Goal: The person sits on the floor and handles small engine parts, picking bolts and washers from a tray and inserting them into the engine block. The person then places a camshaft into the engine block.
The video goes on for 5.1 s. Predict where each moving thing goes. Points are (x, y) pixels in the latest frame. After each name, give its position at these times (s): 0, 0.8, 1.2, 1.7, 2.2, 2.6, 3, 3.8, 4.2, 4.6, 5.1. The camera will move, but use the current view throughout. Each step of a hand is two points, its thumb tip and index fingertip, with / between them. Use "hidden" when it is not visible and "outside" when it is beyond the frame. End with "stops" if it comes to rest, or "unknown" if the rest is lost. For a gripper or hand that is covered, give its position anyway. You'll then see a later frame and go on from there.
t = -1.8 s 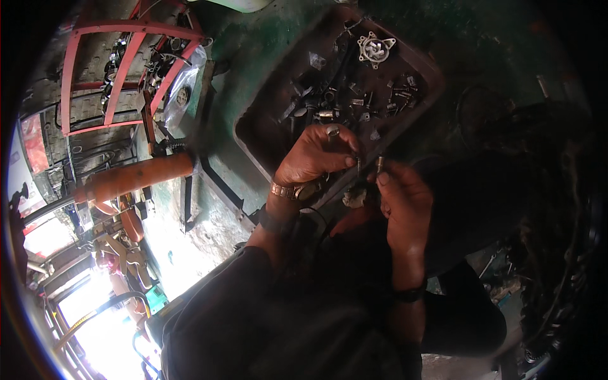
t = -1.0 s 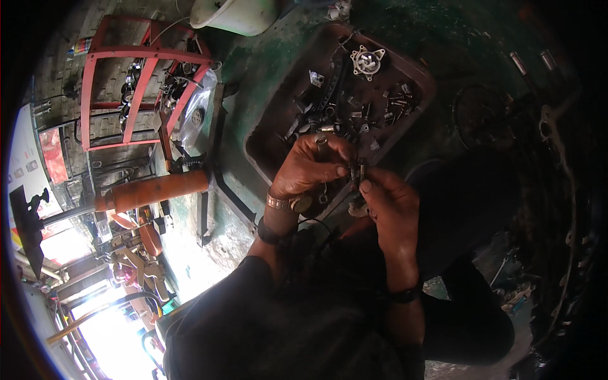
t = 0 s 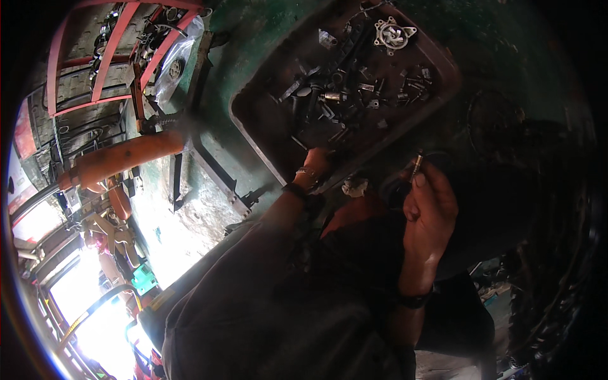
left hand: (334, 156)/(332, 154) (341, 153)/(337, 152) (330, 160)/(327, 160) (346, 149)/(339, 150) (332, 160)/(328, 160) (332, 166)/(328, 166) (332, 161)/(330, 162) (342, 153)/(340, 149) (341, 158)/(340, 151) (341, 157)/(341, 150) (344, 157)/(348, 146)

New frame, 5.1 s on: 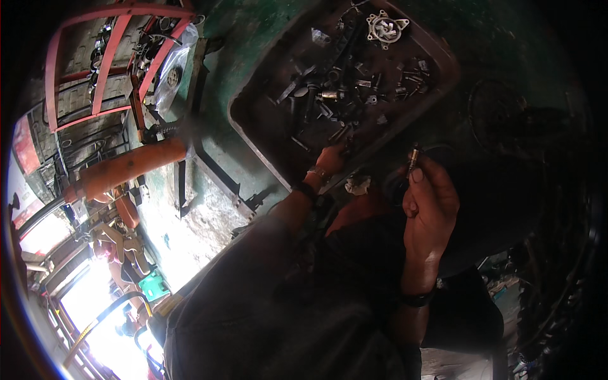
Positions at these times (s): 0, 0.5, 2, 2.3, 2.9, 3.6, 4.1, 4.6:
left hand: (346, 155)/(349, 143) (341, 151)/(339, 140) (319, 143)/(313, 141) (313, 137)/(305, 132) (291, 129)/(281, 121) (302, 138)/(296, 130) (299, 129)/(295, 124) (296, 120)/(294, 119)
right hand: (420, 173)/(412, 156) (420, 173)/(414, 156) (419, 171)/(411, 153) (418, 171)/(411, 154) (417, 171)/(410, 151) (415, 170)/(408, 149) (415, 169)/(408, 151) (409, 163)/(404, 149)

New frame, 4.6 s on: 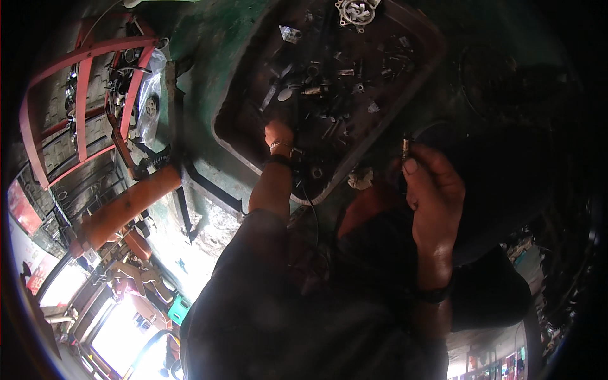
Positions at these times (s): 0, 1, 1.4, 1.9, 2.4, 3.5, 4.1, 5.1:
brass-coloured bolt: (406, 148) (409, 153) (414, 161) (428, 163) (423, 165) (423, 160) (415, 156) (406, 156)
long steel bolt: hidden (347, 138) (377, 148) (392, 157) (393, 164) hidden hidden hidden
small steel socket: hidden (308, 118) (323, 125) (340, 137) (322, 137) (314, 125) hidden hidden
left hand: (284, 123)/(281, 123) (327, 125)/(325, 120) (353, 141)/(355, 130) (374, 154)/(376, 137) (352, 142)/(356, 124) (343, 126)/(345, 123) (314, 130)/(312, 132) (280, 129)/(274, 122)
right hand: (415, 161)/(406, 145) (418, 167)/(409, 155) (419, 176)/(411, 158) (429, 181)/(420, 157) (419, 183)/(418, 163) (424, 169)/(421, 154) (414, 169)/(413, 157) (408, 165)/(408, 152)

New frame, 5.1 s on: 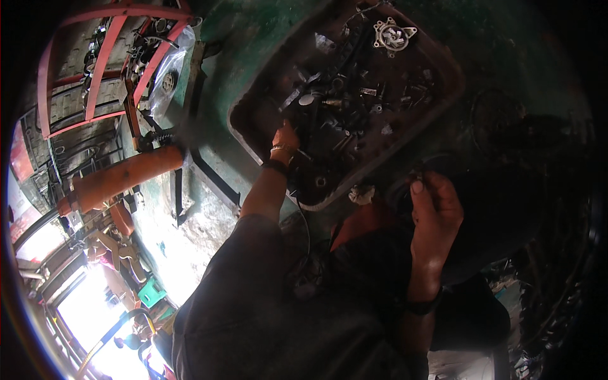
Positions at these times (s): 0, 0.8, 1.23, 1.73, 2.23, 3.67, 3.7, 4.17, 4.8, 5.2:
brass-coloured bolt: (418, 177) (418, 176) (416, 174) (415, 174) (414, 175) (411, 172) (410, 172) (429, 180) (434, 186) (439, 186)
dark steel bolt: hidden hidden hidden hidden hidden hidden hidden (376, 147) (415, 173) (426, 175)
small steel socket: hidden hidden hidden hidden hidden (284, 111) (285, 111) (342, 137) (383, 157) (388, 155)
left hand: (293, 132)/(288, 125) (295, 122)/(289, 109) (281, 115)/(272, 105) (289, 126)/(282, 105) (299, 134)/(294, 123) (294, 117)/(294, 119) (295, 115)/(297, 119) (368, 153)/(375, 135) (406, 176)/(422, 150) (411, 167)/(425, 153)
right hand: (419, 185)/(420, 174) (418, 186)/(418, 175) (416, 186)/(415, 173) (414, 185)/(415, 172) (416, 186)/(415, 172) (411, 179)/(411, 168) (411, 178)/(411, 167) (432, 192)/(423, 179) (436, 201)/(429, 189) (440, 201)/(433, 185)

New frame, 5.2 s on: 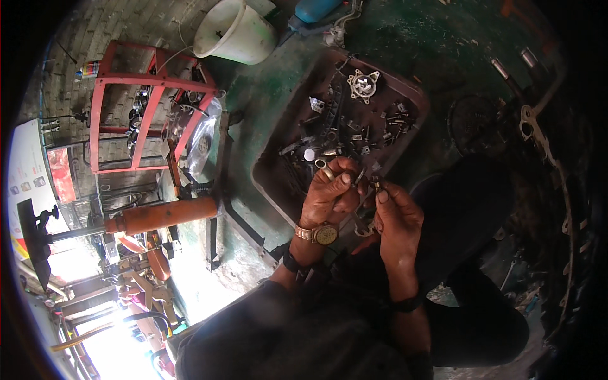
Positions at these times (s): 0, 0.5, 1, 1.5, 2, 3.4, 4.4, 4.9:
dark steel bolt: (359, 177) (364, 186) (366, 186) (369, 194) (365, 189) (366, 189) (374, 187) (376, 190)
small steel socket: (324, 168) (327, 171) (328, 172) (330, 181) (325, 173) (323, 175) (334, 175) (340, 178)
left hand: (343, 173)/(355, 162) (346, 174)/(357, 177) (353, 179)/(361, 174) (364, 200)/(365, 182) (358, 185)/(361, 173) (353, 187)/(357, 173) (367, 186)/(366, 176) (374, 194)/(369, 178)
right hand: (380, 195)/(374, 186) (389, 194)/(381, 183) (383, 194)/(377, 185) (384, 196)/(381, 185) (377, 200)/(380, 184) (380, 199)/(386, 182) (383, 199)/(388, 185) (392, 192)/(397, 181)

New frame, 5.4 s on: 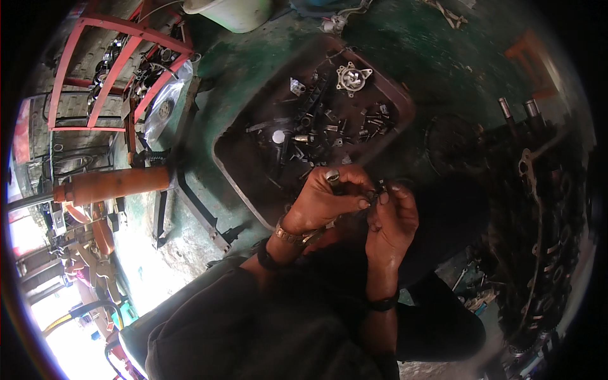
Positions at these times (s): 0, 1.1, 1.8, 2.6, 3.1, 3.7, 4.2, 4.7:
brass-coloured bolt: (383, 186) (386, 188) (375, 187) (503, 260) hidden hidden hidden hidden
small steel socket: (333, 178) (337, 179) (400, 199) (506, 239) hidden hidden hidden hidden
left hand: (367, 205)/(370, 189) (367, 196)/(366, 182) (279, 167)/(275, 170) (503, 264)/(519, 247) unknown
right hand: (384, 194)/(387, 183) (387, 195)/(388, 184) (378, 191)/(379, 182) (499, 268)/(503, 252) (496, 309)/(507, 290) (458, 275)/(471, 263) (461, 273)/(472, 260) (464, 274)/(472, 264)

